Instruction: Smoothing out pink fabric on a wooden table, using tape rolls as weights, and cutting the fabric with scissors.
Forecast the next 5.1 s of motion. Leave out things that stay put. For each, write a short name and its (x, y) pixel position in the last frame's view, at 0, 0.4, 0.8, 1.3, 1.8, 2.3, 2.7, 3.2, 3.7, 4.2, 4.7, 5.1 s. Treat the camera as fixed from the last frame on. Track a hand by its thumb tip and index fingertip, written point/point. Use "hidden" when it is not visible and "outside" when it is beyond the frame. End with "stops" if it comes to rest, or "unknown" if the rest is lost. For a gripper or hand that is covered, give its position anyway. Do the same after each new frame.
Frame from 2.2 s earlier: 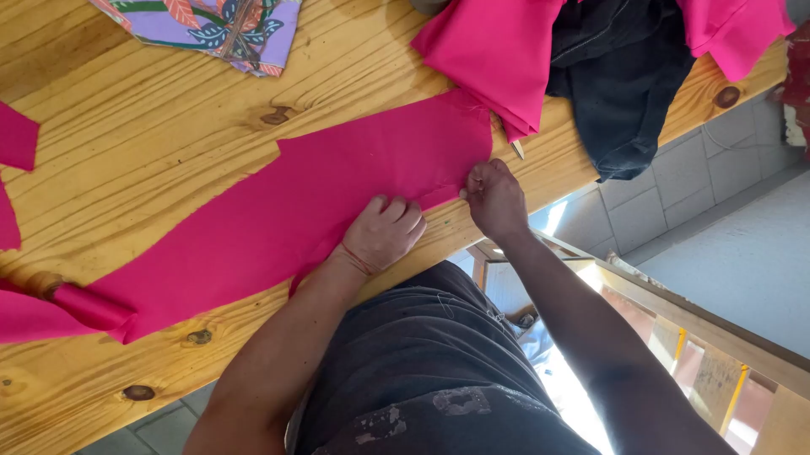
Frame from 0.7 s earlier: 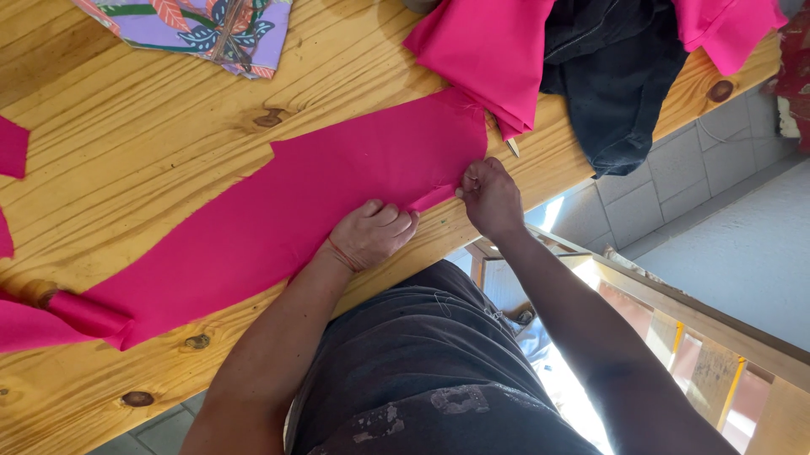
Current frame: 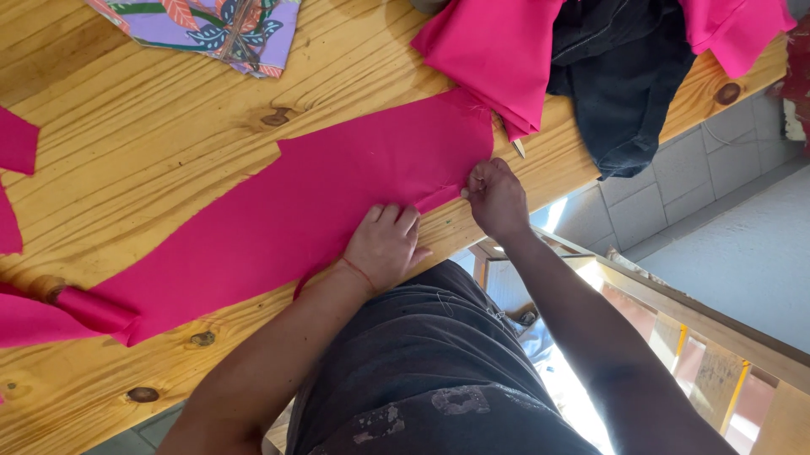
narrow pink fabric strip: (425, 203) (415, 205) (415, 207) (416, 210) (422, 212) (419, 215) (421, 222) (412, 209) stops
left hand: (427, 251)/(416, 220) (405, 217)/(392, 200) (405, 220)/(390, 208) (405, 225)/(394, 217) (404, 227)/(403, 225) (405, 229)/(401, 229) (406, 231)/(409, 229) (396, 218)/(395, 213) (396, 215)/(394, 218) (393, 210)/(394, 215) (393, 208)/(390, 205) (393, 209)/(391, 206)
right hand: (463, 191)/(472, 192) (463, 190)/(473, 191) (462, 191)/(473, 192) (463, 191)/(472, 191) (462, 188)/(453, 182) (463, 193)/(469, 198) (463, 207)/(470, 210) (466, 197)/(463, 180) (466, 196)/(462, 181) (466, 193)/(460, 182) (457, 192)/(461, 182) (458, 189)/(464, 180)

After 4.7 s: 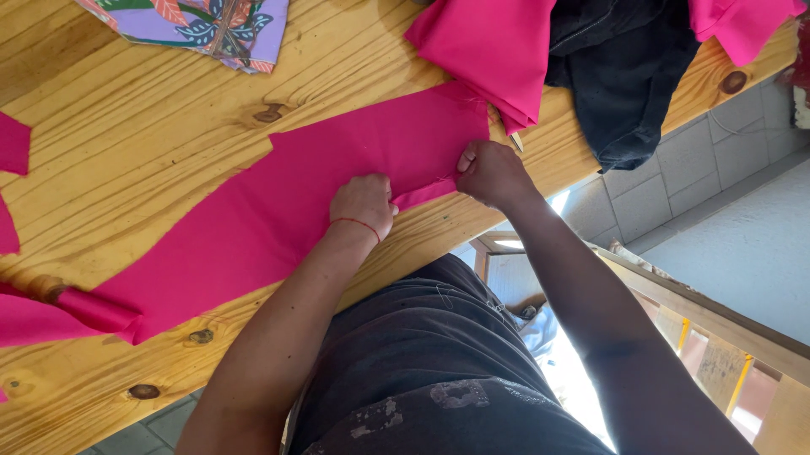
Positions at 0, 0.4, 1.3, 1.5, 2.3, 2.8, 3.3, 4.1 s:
left hand: (390, 203)/(387, 200) (390, 205)/(388, 202) (390, 209)/(392, 209) (391, 210)/(393, 210) (387, 208)/(378, 203) (388, 211)/(380, 204) (392, 214)/(409, 183) (410, 196)/(448, 193)
right hand: (454, 187)/(458, 176) (455, 183)/(461, 175) (459, 185)/(462, 176) (459, 185)/(461, 176) (460, 186)/(462, 176) (462, 186)/(464, 176) (463, 185)/(467, 175) (465, 184)/(478, 168)

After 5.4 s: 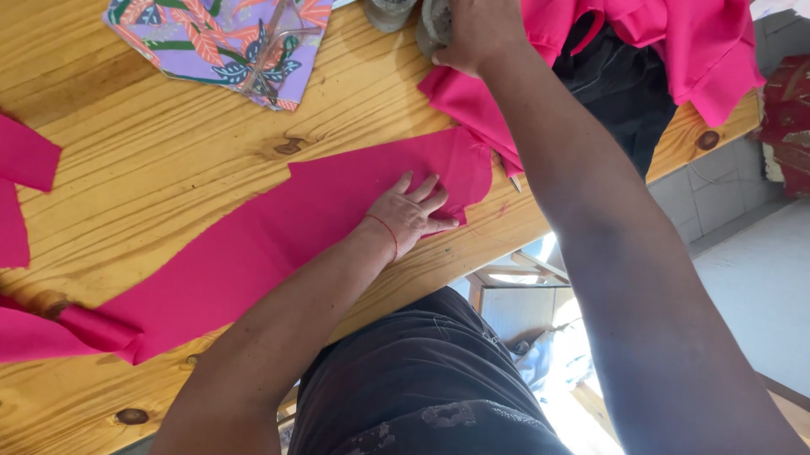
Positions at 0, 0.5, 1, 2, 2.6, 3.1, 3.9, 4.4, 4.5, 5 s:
narrow pink fabric strip: (449, 217) (449, 217) (449, 217) hidden hidden hidden (364, 245) (337, 257) stops
gray cylindrical roll weight: (437, 25) hidden hidden (484, 220) stops
folded pink fabric bundle: (471, 101) hidden hidden (492, 120) stops
left hand: (415, 226)/(457, 222) (410, 230)/(458, 221) (408, 226)/(458, 221) (422, 224)/(455, 226) (419, 225)/(452, 228) (432, 225)/(455, 223) (329, 269)/(333, 254) (248, 312)/(248, 313) (251, 331)/(251, 330) (95, 344)/(81, 310)

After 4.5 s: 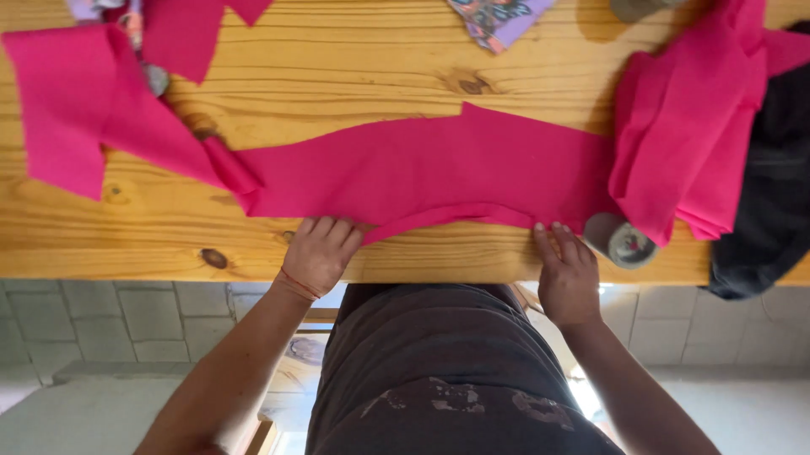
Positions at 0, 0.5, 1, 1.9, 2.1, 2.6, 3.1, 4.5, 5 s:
long pink fabric piece: (421, 166) (423, 166) (418, 172) (405, 168) stops
narrow pink fabric strip: (453, 211) (445, 212) (445, 212) (445, 212) (450, 209) (452, 208) (451, 209) (455, 212) (451, 232)
left hand: (356, 236)/(353, 234) (210, 180)/(216, 145) (141, 221)/(130, 192) (353, 245)/(329, 191) (379, 240)/(366, 216) (383, 233)/(371, 200) (367, 206)/(373, 201) (350, 245)/(355, 230) (363, 237)/(348, 230)

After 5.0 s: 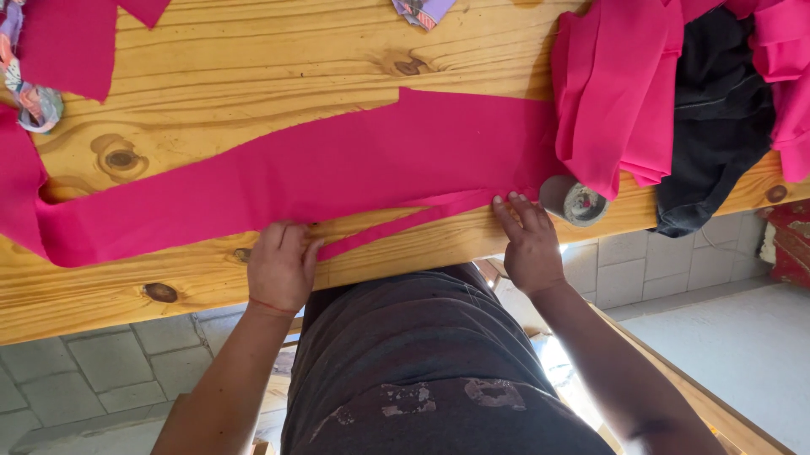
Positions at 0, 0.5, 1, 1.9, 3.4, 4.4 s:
narrow pink fabric strip: (415, 219) (415, 219) (415, 219) (421, 213) (412, 211) (407, 198)
left hand: (325, 239)/(307, 234) (332, 205)/(326, 209) (327, 203)/(315, 199) (362, 243)/(346, 204) (334, 234)/(327, 218) (319, 208)/(311, 205)
right hand: (517, 233)/(495, 202) (516, 234)/(494, 201) (515, 230)/(494, 200) (507, 236)/(479, 198) stops

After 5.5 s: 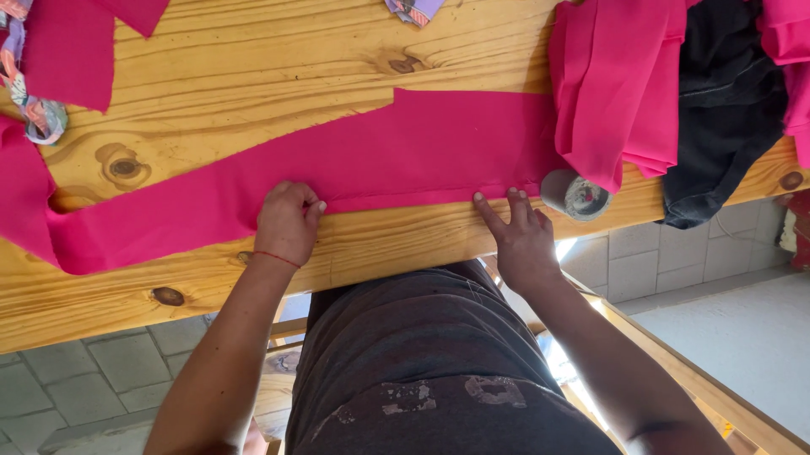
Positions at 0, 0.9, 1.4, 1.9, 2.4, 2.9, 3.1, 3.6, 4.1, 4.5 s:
left hand: (322, 204)/(314, 205) (319, 205)/(311, 205) (319, 207)/(311, 206) (320, 208)/(311, 205) (349, 218)/(352, 209) (352, 221)/(367, 206) (358, 225)/(368, 210) (369, 210)/(364, 200) (380, 209)/(373, 206) (378, 203)/(366, 200)

